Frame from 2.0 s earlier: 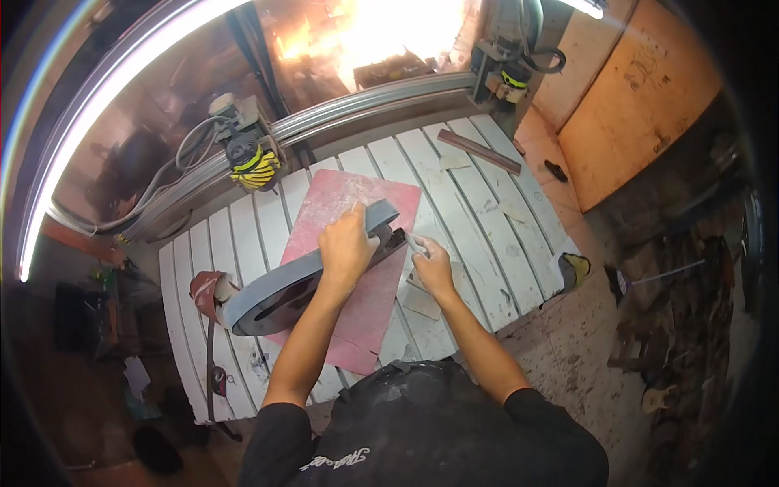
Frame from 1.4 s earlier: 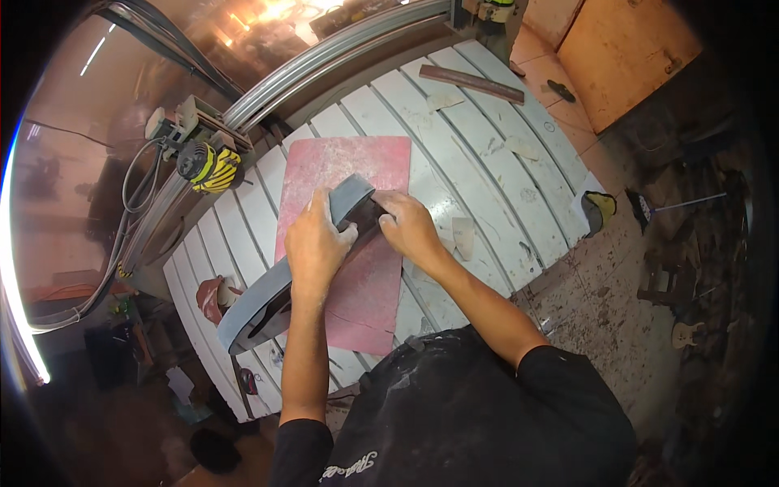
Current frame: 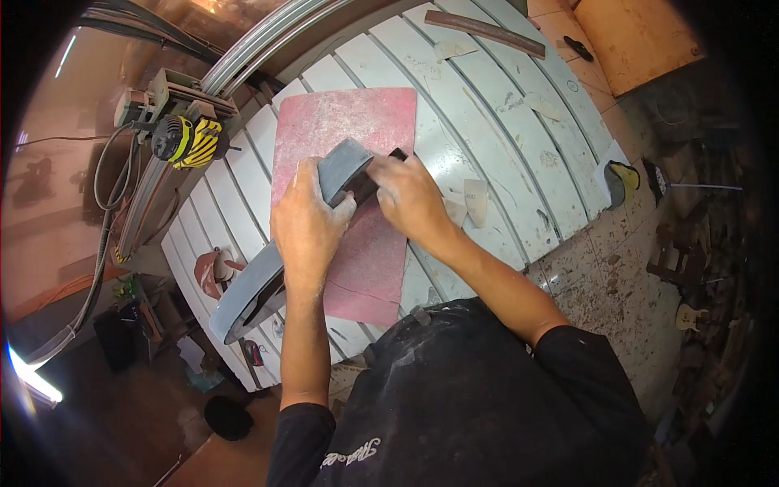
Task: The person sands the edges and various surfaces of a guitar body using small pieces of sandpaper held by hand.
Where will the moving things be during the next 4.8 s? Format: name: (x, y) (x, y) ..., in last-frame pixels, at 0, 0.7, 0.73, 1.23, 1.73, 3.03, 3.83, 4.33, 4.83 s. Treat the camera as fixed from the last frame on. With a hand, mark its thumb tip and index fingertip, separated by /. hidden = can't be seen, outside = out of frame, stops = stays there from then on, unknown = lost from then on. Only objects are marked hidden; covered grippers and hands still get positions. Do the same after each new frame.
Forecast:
dark grey guitar body: (280, 262) (279, 263) (280, 264) (276, 264) (276, 264) (343, 280) (317, 305) (315, 308) (310, 307)
small white sandpaper piece: hidden hidden hidden (376, 162) hidden (360, 195) (362, 231) (333, 258) (325, 260)
left hand: (348, 196)/(320, 168) (348, 194)/(322, 170) (348, 194)/(322, 170) (350, 192)/(322, 168) (348, 193)/(322, 165) (335, 307)/(284, 310) (317, 318)/(261, 323) (311, 329)/(282, 334) (308, 326)/(277, 333)
right hand: (388, 190)/(368, 168) (391, 186)/(377, 158) (391, 182)/(375, 155) (396, 188)/(378, 160) (396, 188)/(373, 166) (350, 227)/(350, 192) (420, 271)/(361, 245) (392, 298)/(333, 282) (388, 296)/(325, 282)

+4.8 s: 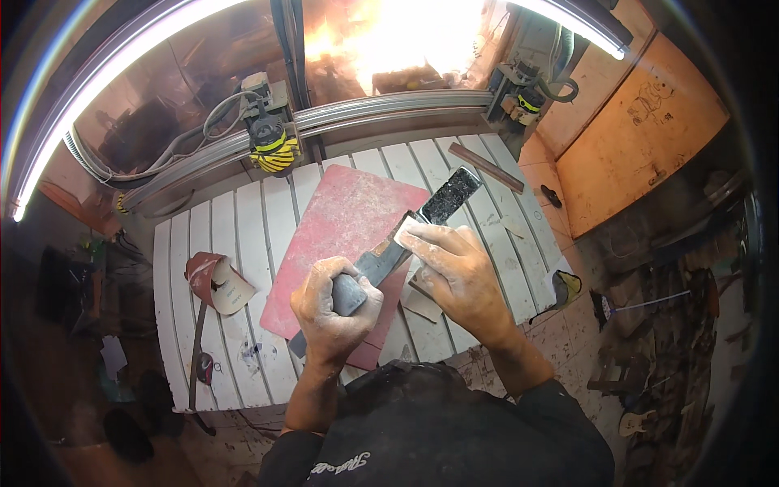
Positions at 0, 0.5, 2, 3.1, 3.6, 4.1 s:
dark grey guitar body: (382, 262) (388, 252) (341, 265) (345, 269) (346, 270) (360, 261)
small white sandpaper piece: (408, 231) (455, 193) (375, 239) (366, 249) (360, 244) (379, 236)
left hand: (363, 285)/(350, 272) (366, 278)/(355, 265) (283, 296)/(263, 285) (365, 282)/(328, 219) (368, 279)/(321, 209) (379, 267)/(339, 202)
right hand: (431, 269)/(408, 240) (468, 229)/(448, 202) (392, 282)/(380, 219) (384, 307)/(369, 242) (384, 299)/(367, 236) (396, 287)/(389, 225)

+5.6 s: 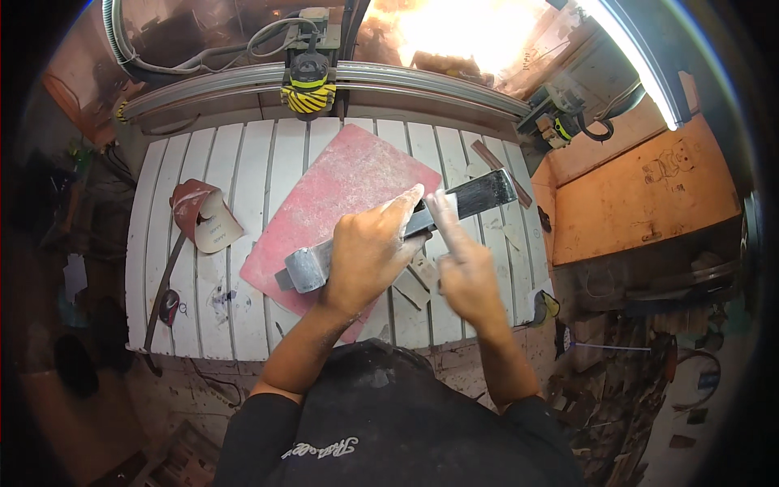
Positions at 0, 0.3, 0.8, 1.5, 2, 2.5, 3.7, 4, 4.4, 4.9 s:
dark grey guitar body: (411, 225) (410, 222) (412, 233) (376, 215) (347, 215) (350, 203) (420, 214) stops
small white sandpaper piece: (441, 207) (442, 202) (445, 226) (460, 225) (449, 238) (443, 245) (419, 171) (428, 171) (436, 160) (437, 162)
pink mat: (335, 219) (335, 219) (335, 219) (376, 230) (366, 228) stops
left hand: (425, 238)/(417, 188) (421, 237)/(413, 188) (422, 246)/(418, 200) (391, 215)/(375, 174) (482, 283)/(448, 224) (421, 273)/(412, 274) (458, 312)/(448, 266) (475, 317)/(466, 273) stops
right hand: (452, 248)/(447, 190) (459, 251)/(456, 187) (478, 270)/(468, 200) (437, 286)/(451, 239) (448, 270)/(435, 240) (457, 261)/(451, 241) (409, 170)/(426, 170) (416, 168)/(436, 170) (422, 160)/(443, 167) (423, 161)/(444, 169)

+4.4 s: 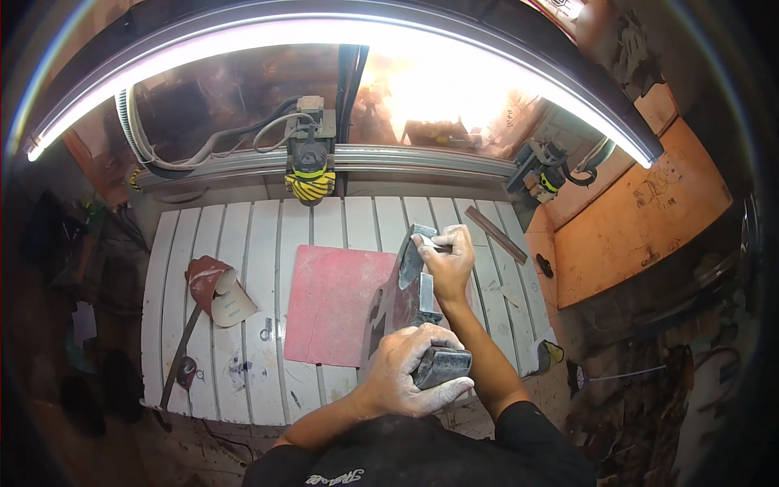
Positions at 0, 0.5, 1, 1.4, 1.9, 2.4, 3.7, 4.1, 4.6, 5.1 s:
dark grey guitar body: (408, 304) (412, 305) (414, 302) (413, 304) (419, 301) (421, 299) (418, 304) (413, 313) stops
small white sandpaper piece: (430, 243) (431, 245) (428, 260) (437, 246) (438, 252) (439, 252) (440, 247) (421, 264) (430, 276) (481, 217)
left hand: (468, 383)/(456, 348) (471, 384)/(460, 349) (467, 385)/(459, 349) (464, 385)/(456, 350) (464, 378)/(455, 344) (465, 381)/(454, 347) (464, 386)/(455, 355) (468, 393)/(460, 359) (484, 398)/(477, 362) (480, 397)/(473, 362)
right hand: (417, 244)/(436, 249) (418, 245)/(437, 251) (417, 255)/(436, 261) (426, 245)/(445, 258) (427, 244)/(443, 258) (426, 244)/(441, 260) (438, 250)/(449, 248) (412, 258)/(435, 258) (413, 275)/(447, 241) (463, 222)/(497, 199)

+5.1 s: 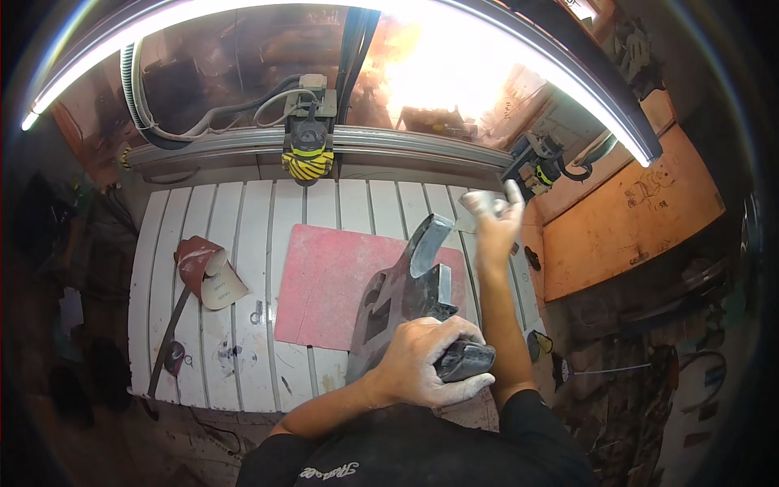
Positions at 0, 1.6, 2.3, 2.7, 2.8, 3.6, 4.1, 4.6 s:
dark grey guitar body: (411, 298) (448, 320) (463, 322) (456, 322) (450, 322) (451, 322) (446, 318) (444, 314)
small white sandpaper piece: (477, 202) (376, 355) (402, 348) (398, 330) (404, 351) (381, 359) (381, 350) (381, 343)
left hand: (480, 379)/(474, 343) (415, 434)/(372, 361) (430, 403)/(406, 357) (428, 391)/(404, 354) (423, 389)/(393, 354) (412, 394)/(374, 375) (399, 386)/(366, 361) (388, 376)/(358, 354)
right hand: (460, 206)/(493, 185) (414, 410)/(398, 368) (414, 385)/(403, 350) (419, 376)/(404, 339) (418, 378)/(407, 343) (414, 405)/(396, 360) (405, 404)/(395, 354) (402, 392)/(391, 350)

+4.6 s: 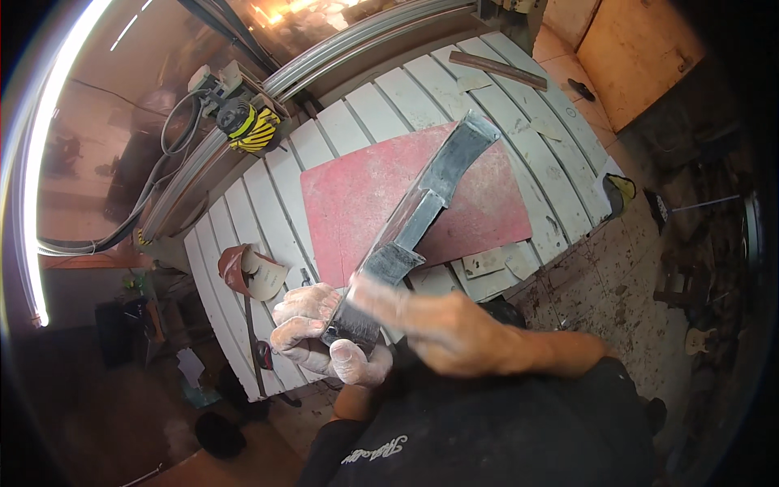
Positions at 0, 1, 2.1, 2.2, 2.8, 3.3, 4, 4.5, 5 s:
dark grey guitar body: (410, 225) (391, 230) (399, 205) (410, 202) (389, 210) (403, 197) (404, 190) (400, 183) (395, 178)
small white sandpaper piece: (355, 290) (351, 320) (402, 246) (392, 227) (456, 227) (417, 211) (433, 217) (418, 202) (411, 197)
left hand: (340, 342)/(312, 322) (321, 331)/(309, 314) (379, 278)/(338, 262) (402, 282)/(360, 267) (383, 272)/(336, 258) (448, 298)/(395, 248) (438, 272)/(387, 243) (445, 271)/(393, 241) (441, 261)/(392, 237)
right hand: (416, 333)/(356, 300) (412, 346)/(343, 317) (445, 270)/(399, 236) (440, 262)/(395, 229) (482, 269)/(444, 243) (463, 251)/(417, 207) (473, 245)/(424, 210) (467, 235)/(415, 200) (467, 222)/(413, 194)

